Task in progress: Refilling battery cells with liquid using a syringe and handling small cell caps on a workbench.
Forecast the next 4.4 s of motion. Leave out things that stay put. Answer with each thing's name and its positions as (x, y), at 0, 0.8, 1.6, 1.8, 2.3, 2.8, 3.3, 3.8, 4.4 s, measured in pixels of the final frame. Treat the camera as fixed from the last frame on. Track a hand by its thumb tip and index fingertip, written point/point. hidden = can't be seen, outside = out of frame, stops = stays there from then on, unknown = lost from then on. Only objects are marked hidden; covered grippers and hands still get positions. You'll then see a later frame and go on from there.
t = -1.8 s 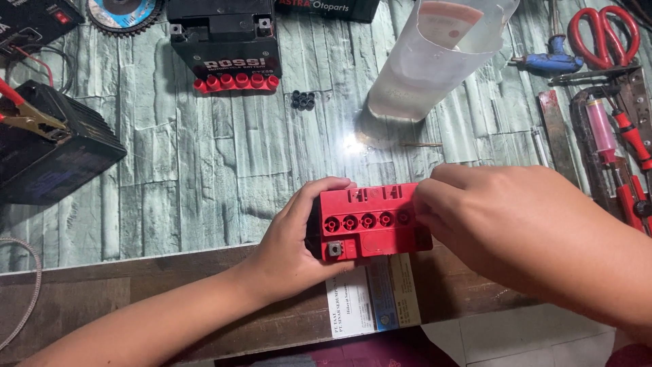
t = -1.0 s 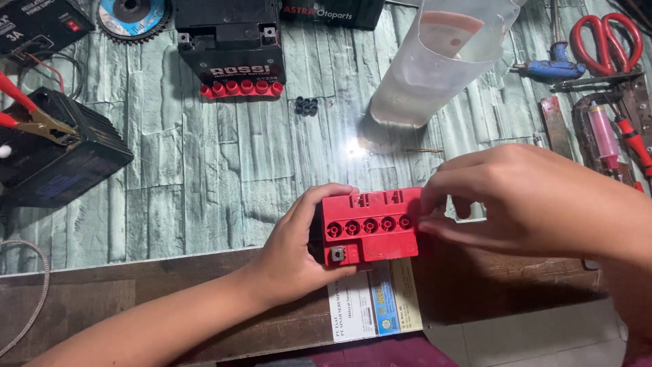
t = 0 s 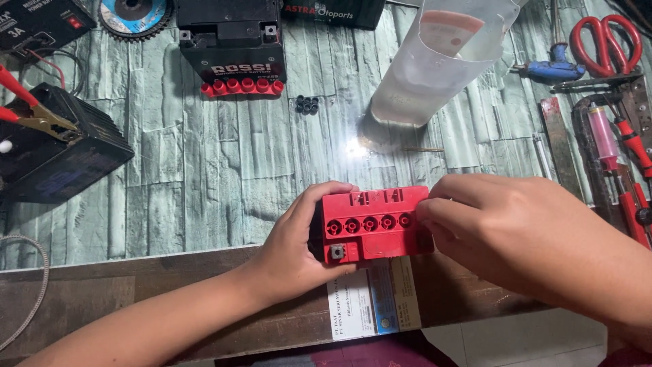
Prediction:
red-topped battery: (376, 224) (378, 224) (380, 231) (381, 239) (383, 241) (383, 243) (378, 228) (378, 223) (427, 184)
clear syringe with white plunger: hidden (514, 205) (514, 205) (514, 205) (514, 205) (514, 205) (514, 205) (514, 205) (538, 185)
crumpled white tissue wad: hidden (467, 144) (461, 148) (462, 150) (465, 154) (466, 155) (449, 156) stops
left hand: (361, 271)/(348, 191) (364, 263)/(350, 187) (369, 266)/(351, 198) (371, 272)/(353, 207) (370, 272)/(354, 213) (372, 276)/(355, 216) (367, 265)/(347, 196) (371, 281)/(344, 186) (473, 215)/(505, 192)
right hand: (438, 227)/(454, 229) (471, 150)/(461, 139) (460, 158)/(459, 143) (460, 157)/(459, 146) (456, 162)/(453, 150) (459, 160)/(447, 144) (485, 178)/(510, 180) (519, 151)/(527, 134) (510, 173)/(500, 152)

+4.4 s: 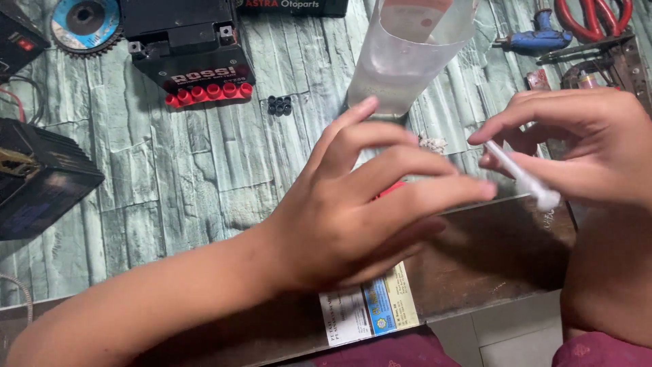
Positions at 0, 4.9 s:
clear syringe with white plunger: (517, 173) (479, 179)
left hand: (442, 220)/(473, 192) (444, 205)/(439, 190)

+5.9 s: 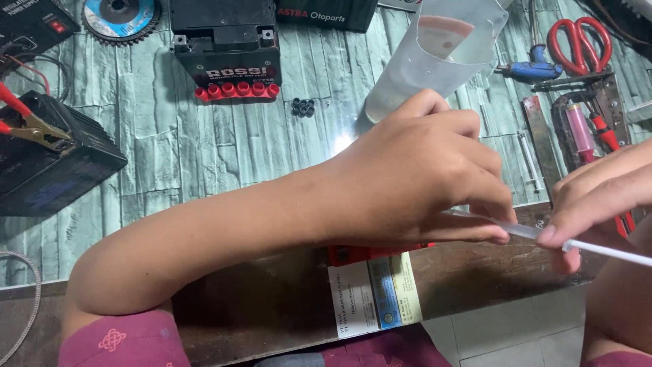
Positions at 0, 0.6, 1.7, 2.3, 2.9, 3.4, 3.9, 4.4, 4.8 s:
red-topped battery: (372, 252) (395, 223) stops
clear syringe with white plunger: (555, 239) (561, 216) (464, 232) (453, 231) (461, 228) (459, 225) (457, 231) (458, 234) (458, 228)
left hand: (506, 243)/(495, 229) (366, 280)/(357, 208) (348, 261)/(343, 227) (349, 259)/(343, 228) (348, 260)/(341, 235) (349, 262)/(346, 234) (350, 264)/(351, 237) (351, 263)/(352, 231) (351, 257)/(353, 235)
right hand: (613, 259)/(531, 243) (608, 221)/(582, 230) (595, 252)/(453, 247) (568, 247)/(451, 250) (581, 251)/(453, 250) (564, 254)/(455, 247) (562, 248)/(454, 246) (548, 257)/(455, 246) (528, 246)/(456, 242)

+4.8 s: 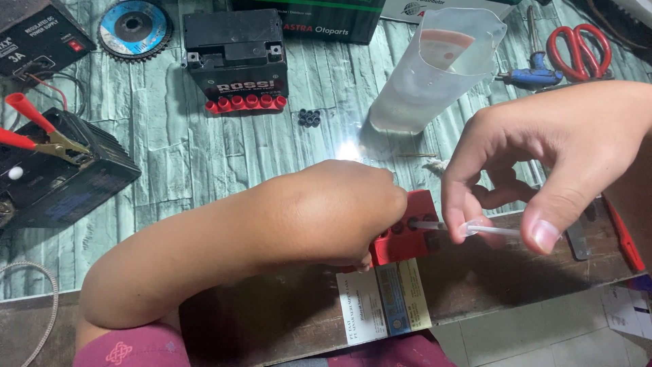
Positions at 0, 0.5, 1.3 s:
clear syringe with white plunger: (465, 228) (464, 228) (444, 222)
right hand: (534, 243)/(464, 243) (509, 249)/(464, 245) (484, 239)/(471, 241)

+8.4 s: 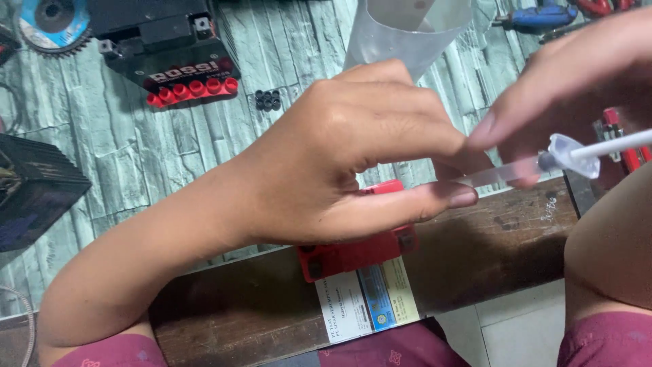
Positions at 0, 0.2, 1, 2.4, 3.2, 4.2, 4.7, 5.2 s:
red-topped battery: (359, 243) (359, 243) (354, 240) (367, 228) (367, 227) (380, 229) stops
clear syringe with white plunger: (550, 161) (547, 188) (541, 197) (504, 226) (480, 245) (399, 285) (392, 278) (406, 259)
left hand: (470, 196)/(468, 175) (461, 202)/(479, 189) (373, 283)/(382, 170) (331, 277)/(338, 214) (331, 277)/(343, 208) (344, 259)/(350, 213) (348, 258)/(346, 223) (345, 257)/(344, 226)

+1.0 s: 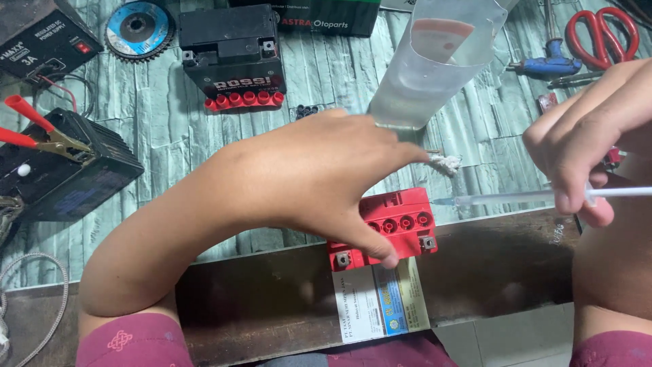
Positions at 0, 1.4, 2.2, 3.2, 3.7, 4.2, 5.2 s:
red-topped battery: (385, 227) (391, 226) (390, 227) (400, 232) stops
clear syringe with white plunger: (550, 195) (520, 212) (500, 226) (437, 239) (429, 240) (436, 235) (439, 226)
left hand: (398, 268)/(411, 173) (353, 270)/(363, 214) (353, 271)/(367, 210) (363, 260)/(372, 218) (368, 258)/(368, 226) (364, 257)/(366, 228) (360, 255)/(370, 221)
right hand: (592, 215)/(558, 219) (521, 197)/(535, 244) (506, 224)/(486, 253) (536, 282)/(436, 265) (495, 272)/(436, 265) (481, 265)/(442, 259) (477, 242)/(451, 249)

